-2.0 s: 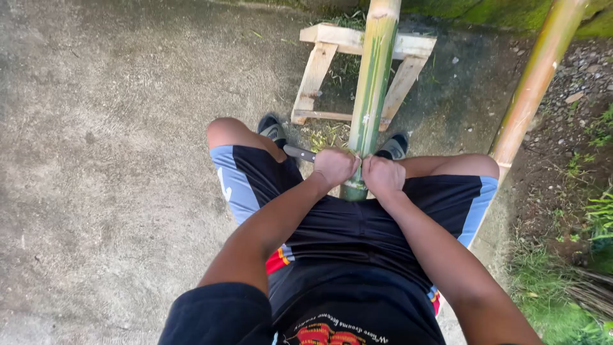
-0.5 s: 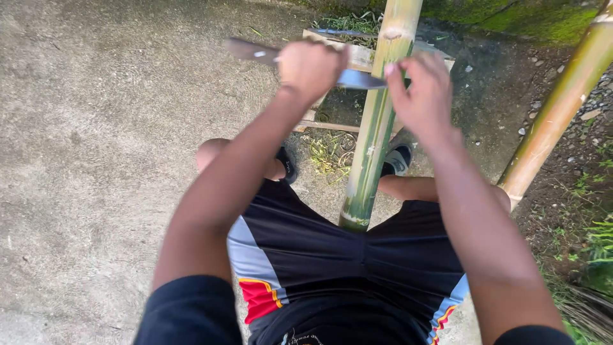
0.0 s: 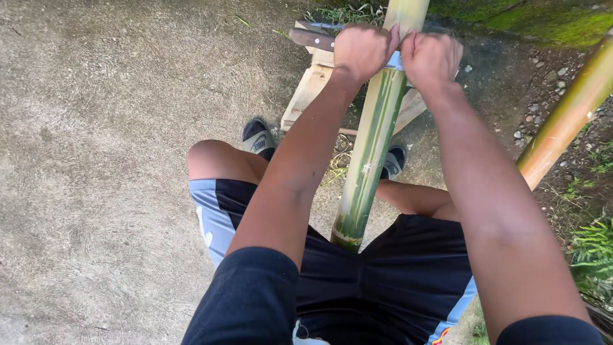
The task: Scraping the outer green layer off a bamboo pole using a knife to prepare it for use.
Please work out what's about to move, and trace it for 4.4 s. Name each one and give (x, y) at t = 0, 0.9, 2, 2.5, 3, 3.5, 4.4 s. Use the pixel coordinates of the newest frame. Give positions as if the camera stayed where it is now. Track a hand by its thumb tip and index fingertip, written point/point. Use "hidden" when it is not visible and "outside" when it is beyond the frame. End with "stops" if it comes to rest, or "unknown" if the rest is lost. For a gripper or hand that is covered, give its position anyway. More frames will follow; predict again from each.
wooden-handled knife: (366, 53) (367, 61) (363, 75) (364, 77) (362, 102) (355, 136) (342, 213)
left hand: (398, 29)/(378, 50) (396, 40)/(377, 58) (393, 56)/(375, 74) (393, 58)/(375, 76) (391, 86)/(373, 101) (385, 123)/(368, 136) (369, 204)/(353, 212)
right hand: (407, 30)/(413, 51) (412, 47)/(413, 64) (408, 60)/(409, 77) (409, 62)/(409, 82) (403, 87)/(404, 107) (397, 123)/(399, 139) (378, 208)/(382, 218)

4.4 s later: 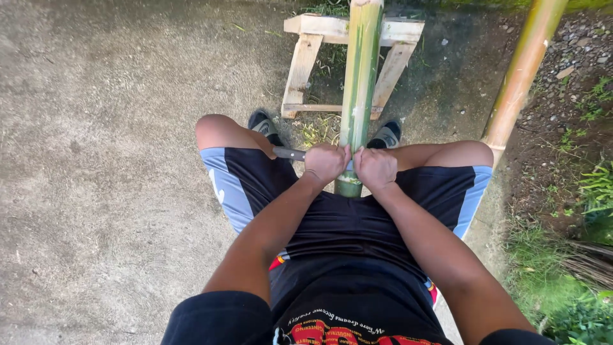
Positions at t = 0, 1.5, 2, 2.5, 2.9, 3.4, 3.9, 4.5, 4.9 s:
wooden-handled knife: (328, 161) (334, 22) (332, 51) (329, 96) (322, 127) (327, 109) (329, 90) (331, 49) (329, 58)
left hand: (350, 148)/(338, 160) outside/(345, 18) (355, 29)/(343, 47) (351, 81)/(339, 95) (346, 113)/(333, 126) (351, 96)/(339, 108) (353, 76)/(340, 89) (353, 30)/(341, 46) (353, 39)/(340, 55)
right hand: (359, 150)/(364, 161) (368, 1)/(373, 20) (366, 31)/(370, 50) (362, 79)/(366, 96) (355, 112)/(361, 127) (361, 95)/(365, 111) (361, 73)/(365, 90) (366, 30)/(369, 46) (362, 38)/(369, 57)

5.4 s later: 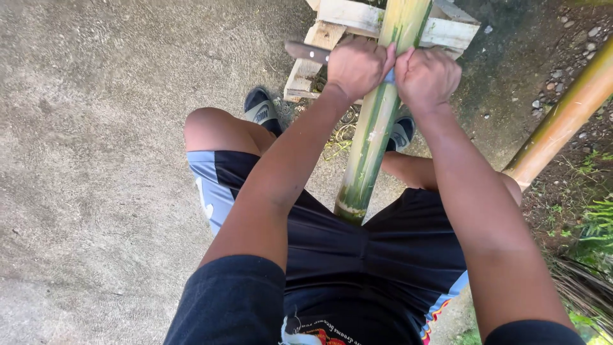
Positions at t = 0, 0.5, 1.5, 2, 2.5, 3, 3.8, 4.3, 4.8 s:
wooden-handled knife: (361, 66) (349, 125) (357, 141) (348, 177) (351, 164) (349, 170) (346, 175) (344, 182) (339, 159)
left hand: (394, 47)/(375, 63) (378, 112)/(362, 124) (389, 130)/(372, 140) (375, 166)/(360, 175) (381, 155)/(364, 162) (380, 160)/(363, 168) (375, 166)/(358, 174) (371, 174)/(356, 179) (368, 150)/(352, 158)
right hand: (411, 49)/(411, 67) (392, 111)/(395, 126) (401, 132)/(402, 143) (385, 167)/(389, 181) (391, 155)/(395, 169) (390, 161)/(394, 175) (386, 167)/(389, 180) (381, 174)/(384, 188) (376, 151)/(381, 163)

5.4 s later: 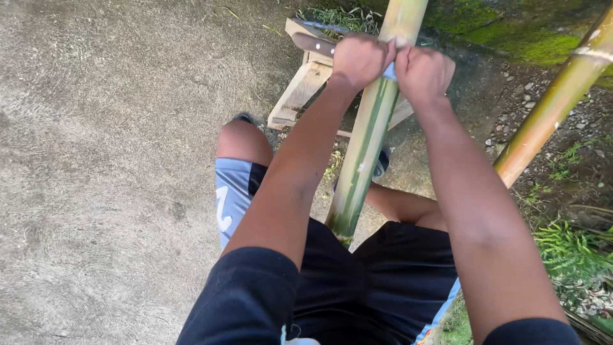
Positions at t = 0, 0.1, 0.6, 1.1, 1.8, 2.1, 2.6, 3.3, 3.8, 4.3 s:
wooden-handled knife: (364, 61) (365, 52) (361, 52) (358, 60) (356, 88) (356, 87) (350, 118) (345, 173) (337, 210) (355, 122)
left hand: (395, 43)/(375, 61) (393, 36)/(375, 52) (389, 31)/(372, 48) (386, 40)/(369, 59) (384, 73)/(368, 87) (384, 72)/(367, 87) (379, 105)/(362, 119) (371, 162)/(356, 172) (364, 200)/(348, 209) (384, 111)/(367, 121)
right hand: (402, 48)/(408, 67) (404, 38)/(409, 59) (405, 36)/(406, 51) (401, 43)/(401, 62) (395, 76)/(397, 91) (395, 76)/(397, 92) (389, 107)/(392, 122) (382, 164)/(385, 175) (371, 203)/(376, 213) (394, 116)/(397, 130)

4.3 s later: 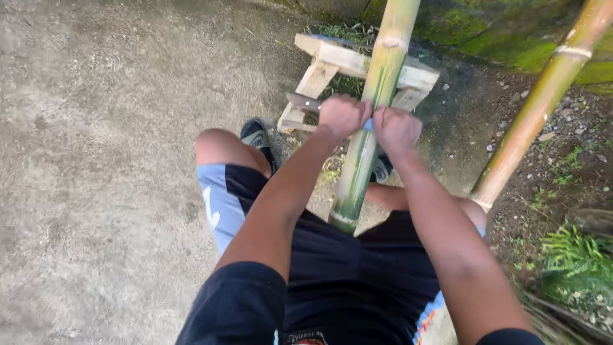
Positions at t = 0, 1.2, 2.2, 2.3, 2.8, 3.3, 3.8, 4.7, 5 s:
wooden-handled knife: (345, 116) (352, 64) (349, 78) (349, 88) (344, 120) (342, 149) (338, 176) (347, 142) (340, 162)
left hand: (370, 104)/(356, 115) (376, 46)/(362, 62) (374, 62)/(359, 77) (373, 72)/(359, 87) (368, 108)/(354, 120) (366, 138)/(353, 149) (362, 166)/(350, 174) (371, 130)/(357, 140) (364, 152)/(351, 161)
right hand: (379, 107)/(383, 121) (390, 51)/(391, 66) (384, 68)/(387, 84) (383, 73)/(386, 89) (377, 111)/(380, 126) (376, 142)/(379, 154) (372, 168)/(376, 181) (381, 133)/(384, 146) (373, 155)/(378, 167)

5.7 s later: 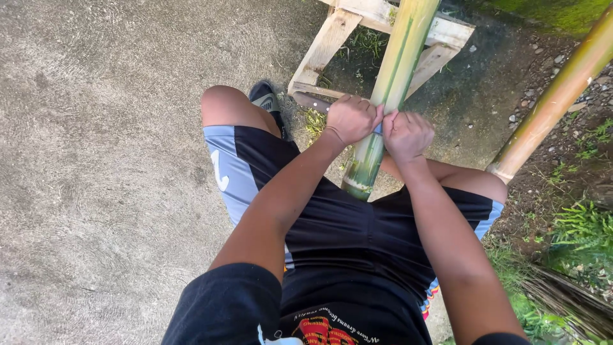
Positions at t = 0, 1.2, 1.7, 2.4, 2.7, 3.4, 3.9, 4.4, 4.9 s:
wooden-handled knife: (354, 119) (350, 125) (348, 134) (350, 124) (349, 127) (345, 137) (345, 59) (371, 2) outside
left hand: (382, 107)/(366, 116) (379, 116)/(362, 125) (377, 123)/(361, 132) (378, 119)/(361, 128) (377, 122)/(361, 130) (373, 131)/(357, 139) (331, 34)/(334, 63) outside/(379, 0) outside
right hand: (393, 108)/(396, 122) (388, 120)/(391, 136) (387, 128)/(390, 141) (387, 126)/(390, 139) (388, 118)/(390, 133) (381, 134)/(385, 146) (426, 129)/(425, 127) outside outside

